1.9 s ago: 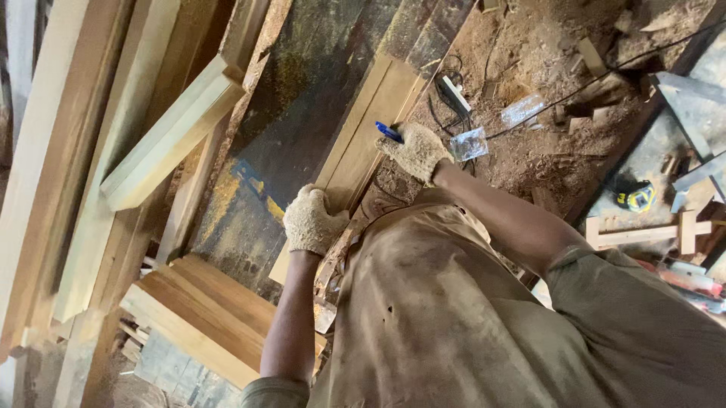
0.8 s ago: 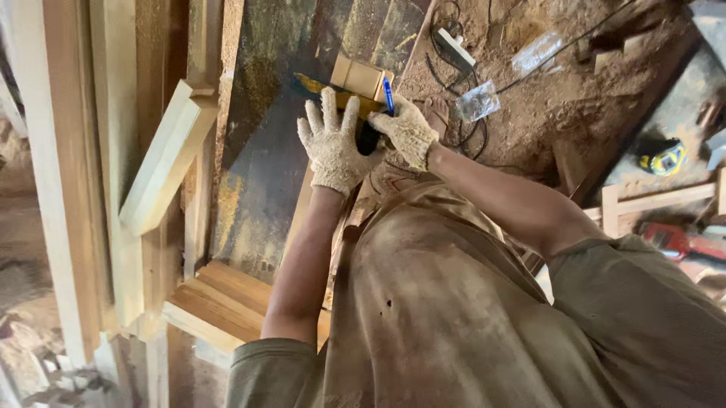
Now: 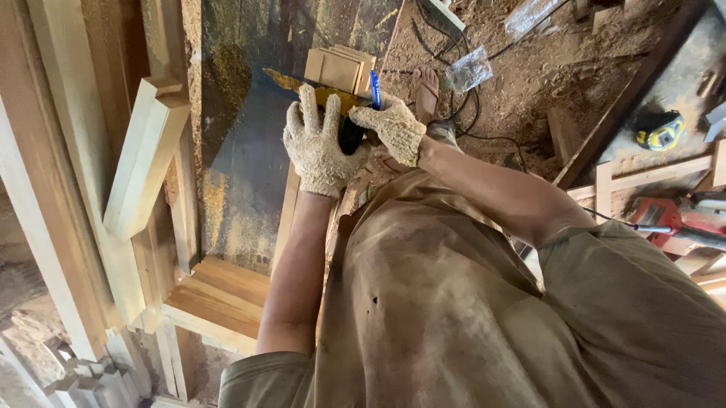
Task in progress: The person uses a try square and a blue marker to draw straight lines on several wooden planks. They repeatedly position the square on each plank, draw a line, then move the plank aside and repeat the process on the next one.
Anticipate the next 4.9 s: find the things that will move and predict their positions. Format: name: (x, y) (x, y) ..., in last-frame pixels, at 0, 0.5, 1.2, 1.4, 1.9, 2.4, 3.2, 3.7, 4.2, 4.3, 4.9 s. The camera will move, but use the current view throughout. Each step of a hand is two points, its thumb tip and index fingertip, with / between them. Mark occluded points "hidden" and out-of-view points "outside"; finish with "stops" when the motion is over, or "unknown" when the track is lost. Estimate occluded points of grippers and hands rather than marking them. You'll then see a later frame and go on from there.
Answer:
blue marker pen: (375, 91) (372, 83) (330, 65) (376, 78) (361, 72) (265, 116) (241, 199) (232, 198) (229, 195) (228, 198) (214, 223)
yellow and dark blue try square: (323, 95) (320, 90) (304, 81) (312, 85) (309, 79) (275, 159) (273, 226) (275, 214) (278, 212) (277, 214) (272, 218)
left hand: (364, 146)/(333, 97) (361, 138)/(330, 91) (350, 130)/(323, 83) (352, 136)/(326, 91) (347, 128)/(314, 84) (305, 197)/(289, 182) (304, 222)/(283, 211) (294, 206)/(273, 196) (297, 204)/(275, 193) stops
right hand: (355, 114)/(353, 103) (353, 107)/(352, 99) (313, 68)/(308, 64) (350, 90)/(355, 92) (357, 91)/(359, 82) (265, 155)/(269, 145) (257, 208)/(254, 204) (251, 204)/(247, 203) (248, 201)/(245, 200) (248, 203)/(245, 202) (225, 228)/(229, 219)

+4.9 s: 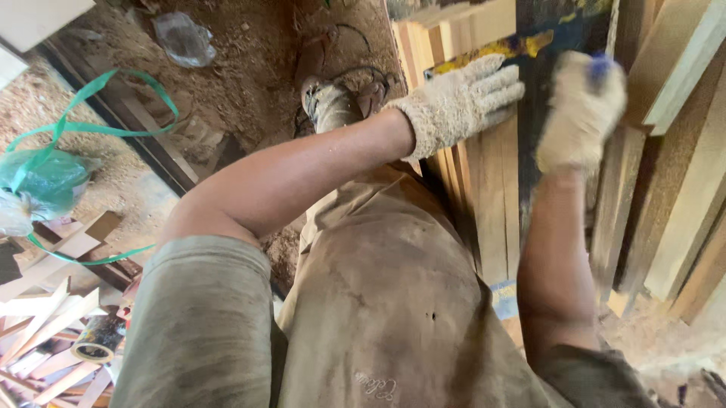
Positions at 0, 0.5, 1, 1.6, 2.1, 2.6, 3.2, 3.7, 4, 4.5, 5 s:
blue marker pen: (598, 68) (491, 46) (575, 20) (496, 166) (525, 110) (507, 121) (449, 202) (456, 196) stops
yellow and dark blue try square: (495, 51) (421, 75) (482, 65) (429, 29) (298, 87) (578, 127) (487, 193) (495, 182) (493, 179) (498, 180) (500, 181)
light wooden plank: (488, 145) (488, 145) (488, 145) (497, 163) (529, 118) (526, 127) stops
left hand: (481, 118)/(512, 107) (450, 126)/(484, 114) (457, 132)/(492, 119) (403, 43)/(409, 23) (324, 109)/(319, 99) (483, 201)/(507, 171) (441, 214)/(482, 204) (445, 194)/(485, 199) stops
right hand: (577, 57)/(570, 70) (454, 66)/(453, 54) (555, 35)/(554, 27) (479, 182)/(520, 159) (498, 128)/(543, 107) (503, 128)/(488, 119) (452, 193)/(447, 188) (460, 189)/(459, 185) (458, 183)/(460, 177) (461, 185)/(463, 177) (466, 185)/(462, 176)

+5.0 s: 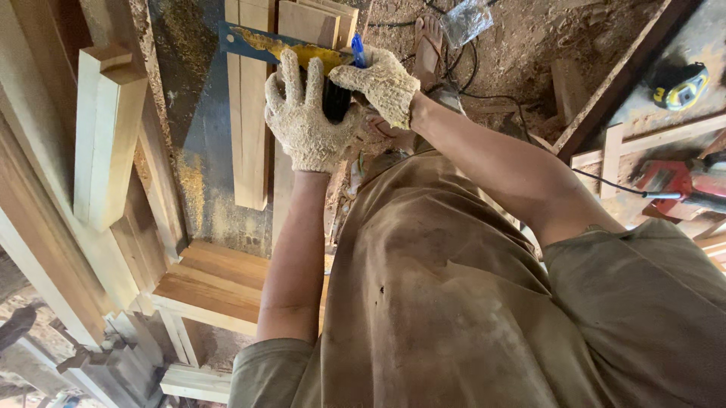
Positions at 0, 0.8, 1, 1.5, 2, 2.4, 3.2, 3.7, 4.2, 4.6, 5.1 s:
blue marker pen: (358, 51) (358, 54) (354, 53) outside (342, 19) outside (236, 104) (233, 138) (248, 155) (232, 164) (231, 171)
yellow and dark blue try square: (290, 50) (291, 54) (286, 54) (288, 43) (272, 43) (265, 39) (279, 127) (277, 167) (290, 170) (281, 173) (280, 177)
left hand: (353, 109)/(315, 61) (350, 108)/(314, 64) (348, 108)/(311, 66) (348, 103)/(314, 55) (340, 104)/(306, 57) (333, 95)/(291, 50) (327, 139)/(334, 127) (325, 189)/(337, 173) (312, 163)/(281, 156) (302, 161)/(274, 153) (302, 163)/(272, 155)
right hand: (336, 74)/(337, 69) (339, 77)/(338, 58) (333, 77)/(333, 60) outside (307, 33)/(304, 37) (341, 25)/(334, 18) (261, 130)/(262, 111) (254, 143)/(256, 134) (267, 157)/(265, 155) (255, 167)/(248, 166) (252, 172)/(249, 172)

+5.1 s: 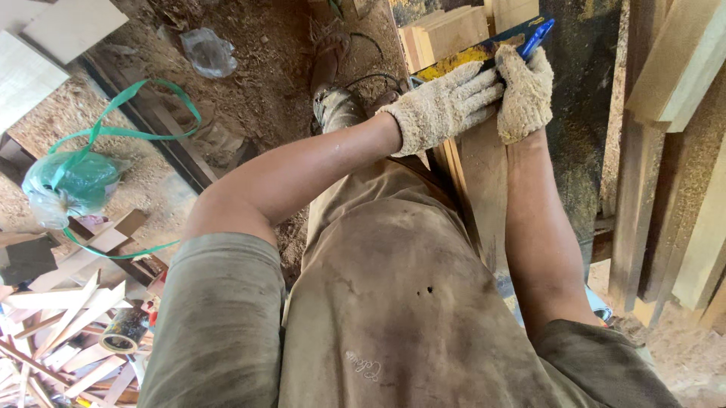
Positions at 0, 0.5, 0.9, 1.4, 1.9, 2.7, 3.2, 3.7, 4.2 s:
blue marker pen: (535, 40) (535, 38) (531, 34) (498, 29) (525, 21) (518, 150) (506, 169) (496, 184) (490, 183)
yellow and dark blue try square: (467, 58) (465, 56) (443, 65) (434, 78) (455, 71) outside (642, 81) (563, 67) (541, 191)
light wooden plank: (482, 153) (482, 153) (482, 153) (482, 153) (482, 153) (512, 171) (559, 219) (482, 124) (457, 96)
left hand: (460, 118)/(493, 105) (456, 116)/(487, 105) (449, 123)/(477, 111) (425, 136)/(460, 121) (435, 143)/(472, 119) (512, 39)/(519, 15) (522, 178)/(542, 162) (471, 141)/(489, 124) (472, 220)/(497, 203)
right hand: (506, 52)/(509, 42) (509, 52)/(515, 47) (502, 39)/(490, 44) (459, 57)/(456, 50) (503, 34)/(499, 28) (492, 159)/(532, 151) (557, 232)/(555, 218) (491, 182)/(480, 180) (482, 185)/(484, 163)

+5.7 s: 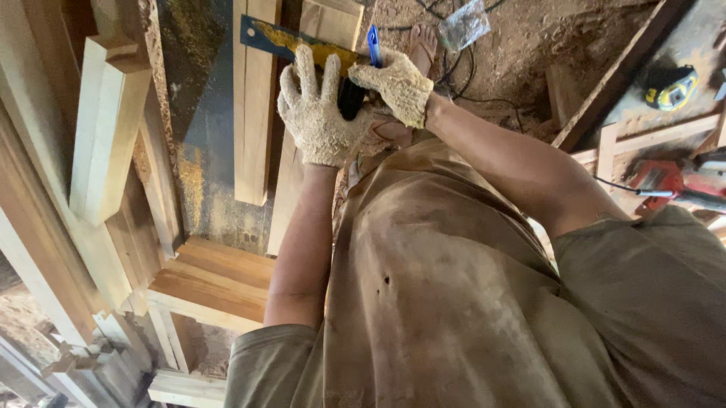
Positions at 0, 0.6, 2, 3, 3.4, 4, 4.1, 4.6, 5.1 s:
blue marker pen: (373, 45) (392, 24) (394, 14) (341, 31) (325, 24) (375, 36) (369, 30) (224, 84) (233, 118)
yellow and dark blue try square: (309, 48) (301, 49) (300, 42) (286, 41) (284, 36) (291, 33) (278, 32) (258, 129) (277, 145)
left hand: (366, 111)/(334, 57) (362, 105)/(330, 60) (358, 102)/(328, 52) (352, 106)/(325, 58) (350, 105)/(326, 60) (352, 104)/(312, 53) (340, 99)/(287, 56) (307, 161)/(301, 147) (327, 162)/(351, 155)
right hand: (357, 73)/(354, 64) (378, 15)/(374, 21) (371, 21)/(372, 22) (332, 38)/(350, 49) (295, 25)/(296, 31) (364, 54)/(360, 39) (353, 66)/(347, 38) (239, 126)/(244, 113) (259, 129)/(260, 124)

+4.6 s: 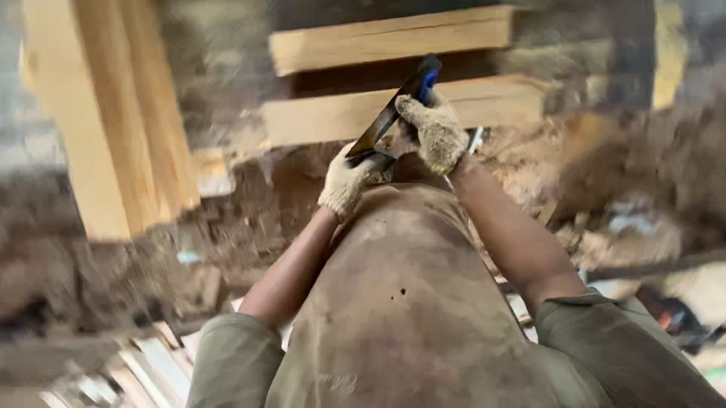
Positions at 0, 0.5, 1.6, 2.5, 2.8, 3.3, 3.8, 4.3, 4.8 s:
blue marker pen: (428, 85) (360, 85) (325, 77) (278, 101) (281, 157) (284, 101) (410, 139) (396, 57) (388, 58)
yellow and dark blue try square: (388, 116) (355, 129) (325, 126) (326, 124) (330, 162) (321, 142) (316, 161) (267, 255) (275, 235)
light wooden plank: (399, 111) (399, 111) (399, 111) (399, 111) (399, 111) (399, 111) (406, 135) (388, 57) (399, 55)
left hand: (378, 162)/(377, 151) (381, 176)/(385, 189) (368, 144)/(362, 114) (368, 146)/(366, 113) (367, 152)/(364, 118) (364, 163)/(356, 129) (335, 162)/(327, 151) (281, 239)/(275, 236) (300, 228)/(290, 223)
right hand: (399, 104)/(399, 101) (361, 109)/(360, 107) (325, 99)/(318, 92) (265, 95)/(278, 107) (292, 174)/(287, 177) (295, 123)/(291, 125) (417, 171)/(397, 109) (407, 89)/(395, 43) (387, 98)/(388, 47)

